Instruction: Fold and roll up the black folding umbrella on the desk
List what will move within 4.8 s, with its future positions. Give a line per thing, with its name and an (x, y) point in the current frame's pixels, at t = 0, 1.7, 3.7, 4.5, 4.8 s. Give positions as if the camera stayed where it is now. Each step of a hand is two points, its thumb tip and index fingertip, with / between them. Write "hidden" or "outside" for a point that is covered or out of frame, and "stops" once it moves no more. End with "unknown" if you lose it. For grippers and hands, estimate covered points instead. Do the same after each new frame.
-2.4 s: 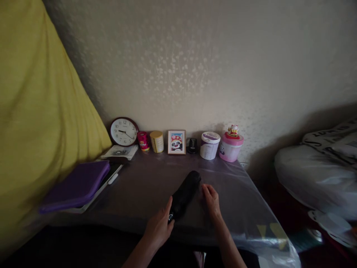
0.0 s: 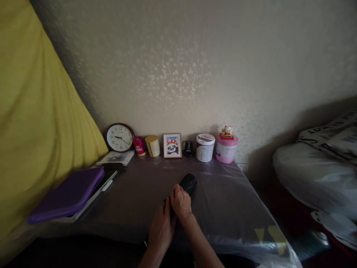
black folding umbrella: (182, 191) (172, 194) hidden (184, 193) (182, 193)
left hand: (172, 214)/(169, 200) (152, 208)/(151, 192) unknown
right hand: (176, 192)/(173, 192) (201, 203)/(199, 203) unknown

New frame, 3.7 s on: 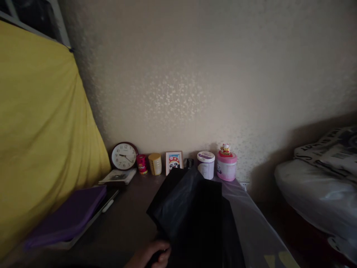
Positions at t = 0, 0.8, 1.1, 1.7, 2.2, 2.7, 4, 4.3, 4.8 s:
black folding umbrella: hidden (187, 212) (185, 213) (193, 218) (190, 221) stops

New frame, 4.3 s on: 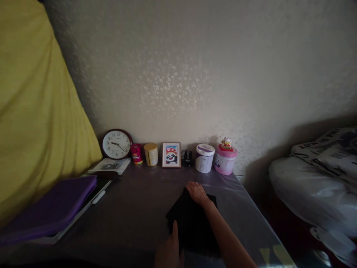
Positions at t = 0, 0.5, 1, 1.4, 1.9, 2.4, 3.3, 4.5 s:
left hand: (179, 252)/(174, 221) (181, 248)/(175, 221) (182, 245)/(175, 220) (182, 245)/(175, 220) (181, 245)/(174, 221) (183, 247)/(176, 221) (189, 200)/(195, 199) (184, 242)/(186, 221)
right hand: (188, 186)/(186, 189) (216, 201)/(217, 197) (211, 224)/(215, 216) (206, 227)/(210, 218) (190, 218)/(191, 205) (182, 221)/(176, 215) (180, 231)/(174, 229) (220, 224)/(218, 218)

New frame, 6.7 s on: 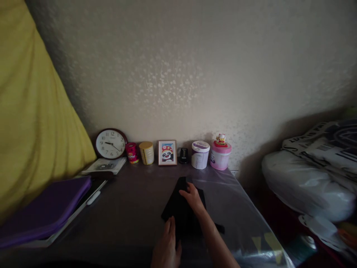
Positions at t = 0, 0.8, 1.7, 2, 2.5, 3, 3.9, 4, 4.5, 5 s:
left hand: (173, 242)/(173, 218) (173, 241)/(177, 213) (174, 238)/(172, 217) (174, 241)/(174, 220) (176, 236)/(170, 217) (173, 233)/(169, 214) (172, 226)/(167, 214) (171, 226)/(167, 214) (172, 231)/(167, 214) (173, 234)/(168, 215)
right hand: (181, 190)/(184, 181) (171, 201)/(170, 195) (181, 182)/(179, 177) (163, 210)/(163, 216) (207, 207)/(203, 202) (196, 198)/(193, 194) (206, 199)/(204, 200) (204, 197)/(202, 200) (198, 192)/(197, 192) unknown

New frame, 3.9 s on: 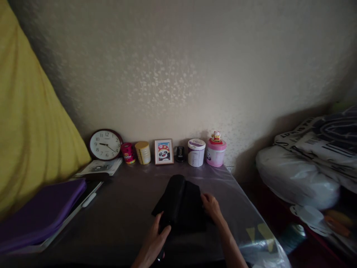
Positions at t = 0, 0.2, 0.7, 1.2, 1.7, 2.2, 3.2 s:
left hand: (169, 222)/(164, 211) (169, 222)/(164, 211) (170, 227)/(165, 212) (170, 230)/(165, 212) (169, 231)/(163, 212) (170, 234)/(172, 210) (167, 236)/(164, 207)
right hand: (203, 195)/(201, 196) (201, 193)/(199, 196) (195, 188)/(194, 189) unknown

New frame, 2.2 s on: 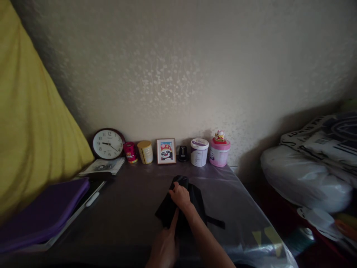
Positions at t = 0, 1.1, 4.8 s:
left hand: (174, 236)/(175, 211) (170, 238)/(167, 208) (179, 238)/(178, 221)
right hand: (172, 191)/(173, 186) (182, 179)/(181, 175) (174, 214)/(170, 215)

